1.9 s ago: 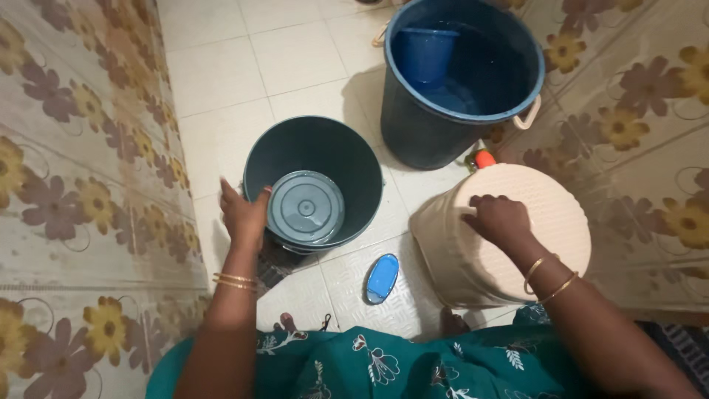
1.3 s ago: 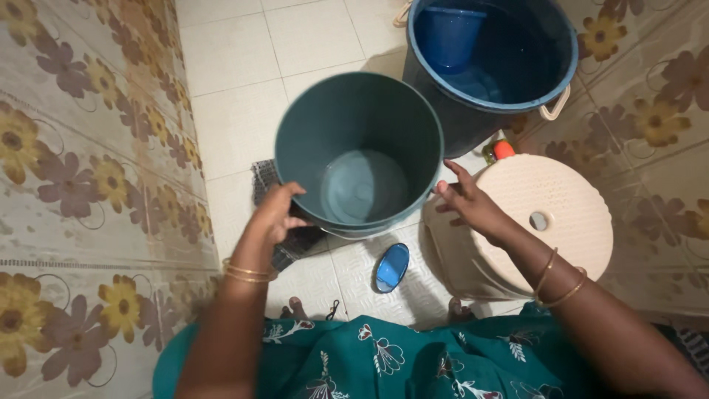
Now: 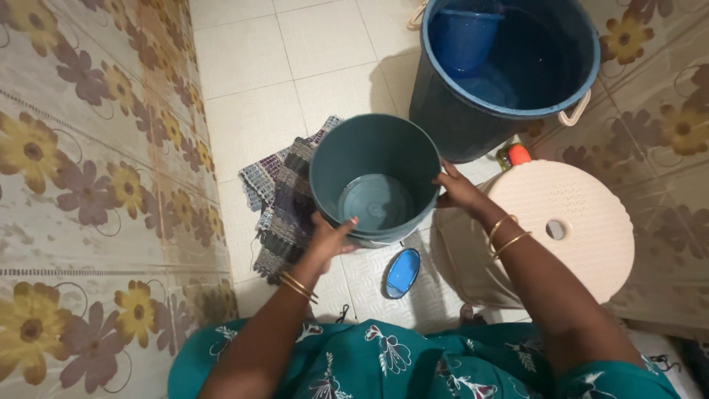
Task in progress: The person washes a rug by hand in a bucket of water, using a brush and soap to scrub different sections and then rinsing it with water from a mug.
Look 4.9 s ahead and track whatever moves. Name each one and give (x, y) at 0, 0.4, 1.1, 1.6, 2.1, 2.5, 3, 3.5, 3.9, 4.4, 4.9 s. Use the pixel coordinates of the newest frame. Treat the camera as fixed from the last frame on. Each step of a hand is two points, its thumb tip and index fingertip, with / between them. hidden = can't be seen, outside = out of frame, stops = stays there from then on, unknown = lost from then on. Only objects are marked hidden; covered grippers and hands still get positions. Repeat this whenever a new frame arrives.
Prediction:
dark green bucket: (374, 180) (391, 186) (396, 180) (395, 185) (397, 183) (397, 188) (383, 190) (398, 189) (395, 188) (410, 186) (373, 161)
blue plastic mug: (466, 40) (466, 40) (466, 40) (477, 42) (517, 41) (521, 63) (448, 185) (552, 178) (575, 201) (575, 212) (583, 214)
left hand: (353, 220)/(328, 210) (357, 221)/(333, 208) (360, 214)/(344, 207) (357, 218)/(341, 211) (363, 224)/(346, 214) (365, 227)/(347, 217) (365, 227)/(344, 219) (362, 221)/(339, 215) (358, 225)/(335, 206) (338, 204)/(328, 172) (287, 167)/(276, 141)
right hand: (436, 178)/(435, 156) (466, 160)/(460, 159) (463, 32)/outside (467, 60)/(487, 58) (506, 78)/(510, 63) (550, 106)/(543, 83) (474, 205)/(446, 186) (567, 221)/(567, 203) (566, 232)/(576, 224) (559, 250)/(575, 243) (401, 257)/(413, 245)

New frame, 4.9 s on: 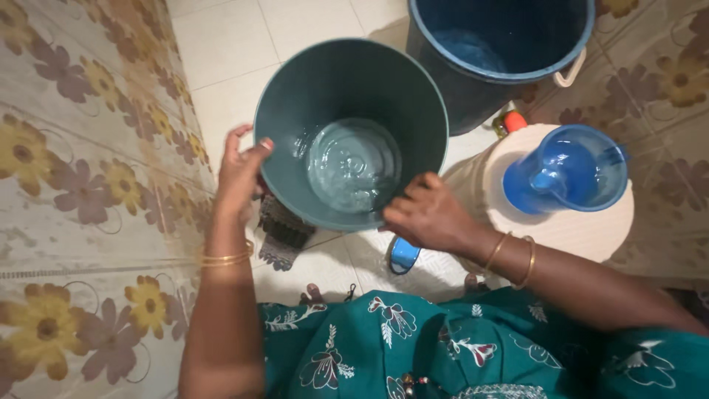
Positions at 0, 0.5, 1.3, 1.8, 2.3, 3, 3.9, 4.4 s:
dark green bucket: (351, 135) (351, 166) (359, 159) (397, 144) (398, 156) (381, 149) (375, 147) (375, 147)
blue plastic mug: (566, 171) (566, 171) (566, 171) (566, 171) (566, 171) (566, 171) (556, 167) (517, 147)
left hand: (265, 149)/(252, 125) (203, 135)/(179, 104) (227, 133)/(206, 102) (258, 141)/(240, 111) (281, 143)/(267, 116) (297, 149)/(285, 120) (363, 218)/(363, 194) (370, 219)/(362, 199)
right hand: (386, 227)/(398, 214) (421, 132)/(417, 140) (394, 148)/(401, 130) (381, 196)/(381, 184) (379, 213)/(376, 204) (372, 207)/(369, 202) (585, 153)/(593, 144) (554, 135)/(554, 118)

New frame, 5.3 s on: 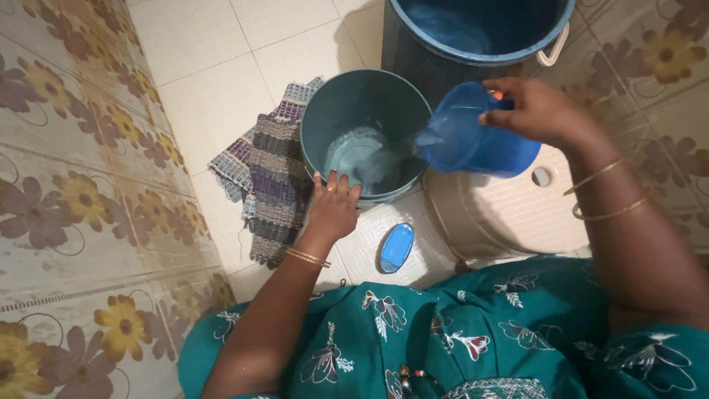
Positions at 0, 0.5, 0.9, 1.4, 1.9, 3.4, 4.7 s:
blue plastic mug: (479, 133) (443, 94) (449, 20) (493, 6) (446, 31) (461, 99) (505, 0)
right hand: (483, 123)/(488, 84) (420, 150)/(400, 117) (414, 88)/(399, 52) (471, 20)/outside (464, 34)/(473, 12) (454, 81)/(465, 46) (468, 17)/outside

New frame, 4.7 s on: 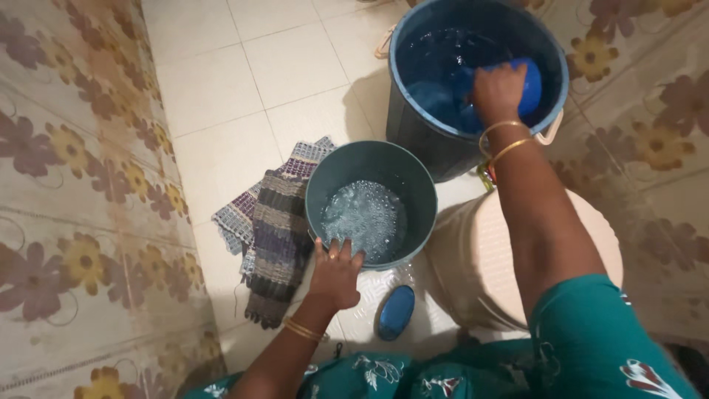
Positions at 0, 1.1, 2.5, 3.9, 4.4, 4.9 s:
blue plastic mug: (501, 89) (485, 59) (403, 190) (456, 94) (485, 110) (457, 199)
left hand: (352, 288)/(359, 253) (351, 288)/(362, 250) (354, 289)/(363, 254) (353, 290)/(364, 253) (353, 286)/(364, 248) (337, 228)/(341, 211)
right hand: (467, 98)/(481, 79) (522, 65)/(520, 60) (376, 207)/(367, 177) (476, 97)/(484, 85) (537, 61)/(532, 45) (433, 170)/(447, 146)

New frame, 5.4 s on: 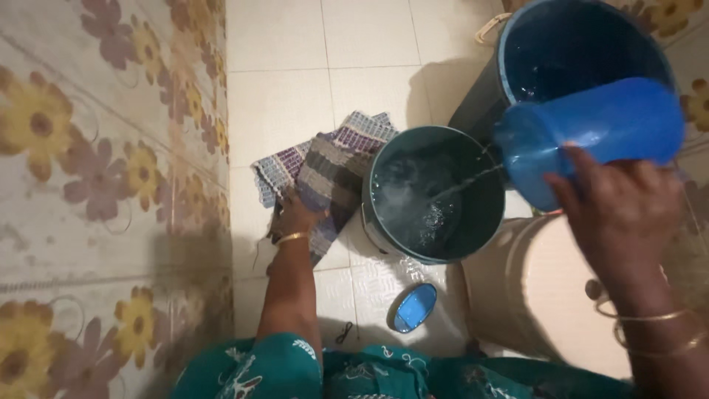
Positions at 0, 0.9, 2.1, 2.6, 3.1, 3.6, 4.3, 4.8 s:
grey and black striped rug: (323, 194) (286, 185) (391, 201) (473, 184) (403, 193) (401, 196) (411, 192) (411, 192)
blue and purple striped rug: (290, 164) (290, 164) (290, 164) (290, 164) (290, 164) (290, 164) (269, 202) (246, 97)
left hand: (329, 213)/(285, 183) (246, 151)/(217, 122) (391, 201)/(386, 178) (414, 173)/(382, 122) (382, 180)/(377, 142) (285, 196)/(274, 172) (281, 246)/(265, 230) (236, 156)/(222, 142)
right hand: (551, 183)/(577, 151) (566, 109)/(605, 71) (393, 178)/(378, 156) (540, 152)/(574, 99) (412, 224)/(412, 207) (410, 214)/(414, 174) (382, 255)/(388, 245) (386, 221)/(403, 190)

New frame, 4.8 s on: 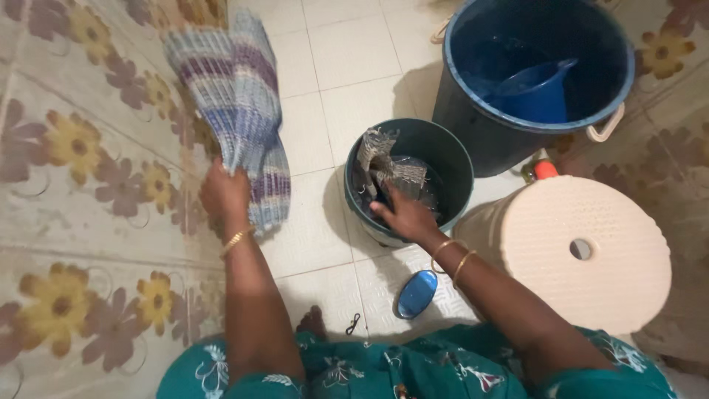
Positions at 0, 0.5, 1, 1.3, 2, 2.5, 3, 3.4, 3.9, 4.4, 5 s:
blue and purple striped rug: (238, 116) (417, 187) (457, 169) (418, 263) (344, 228) (374, 286) (408, 267) (422, 282) (427, 288) (538, 274) (551, 278)
small white scrap: hidden hidden hidden hidden hidden (419, 119) (461, 192) (458, 181) (497, 186) (641, 322) (674, 336)
left hand: (239, 170)/(227, 160) (345, 172)/(338, 127) (391, 184)/(360, 127) (325, 169)/(318, 152) (310, 205)/(304, 172) (314, 168)/(286, 140) (393, 221)/(379, 191) (393, 221)/(379, 192) (391, 219)/(378, 190) (374, 216)/(357, 187) (380, 218)/(362, 187)
right hand: (373, 207)/(388, 181) (433, 137)/(429, 114) (430, 166)/(460, 108) (338, 231)/(334, 188) (385, 176)/(401, 150) (390, 251)/(408, 257) (448, 256)/(433, 247) (459, 199)/(451, 189) (496, 183)/(500, 182) (646, 322)/(630, 313) (678, 350)/(680, 327)

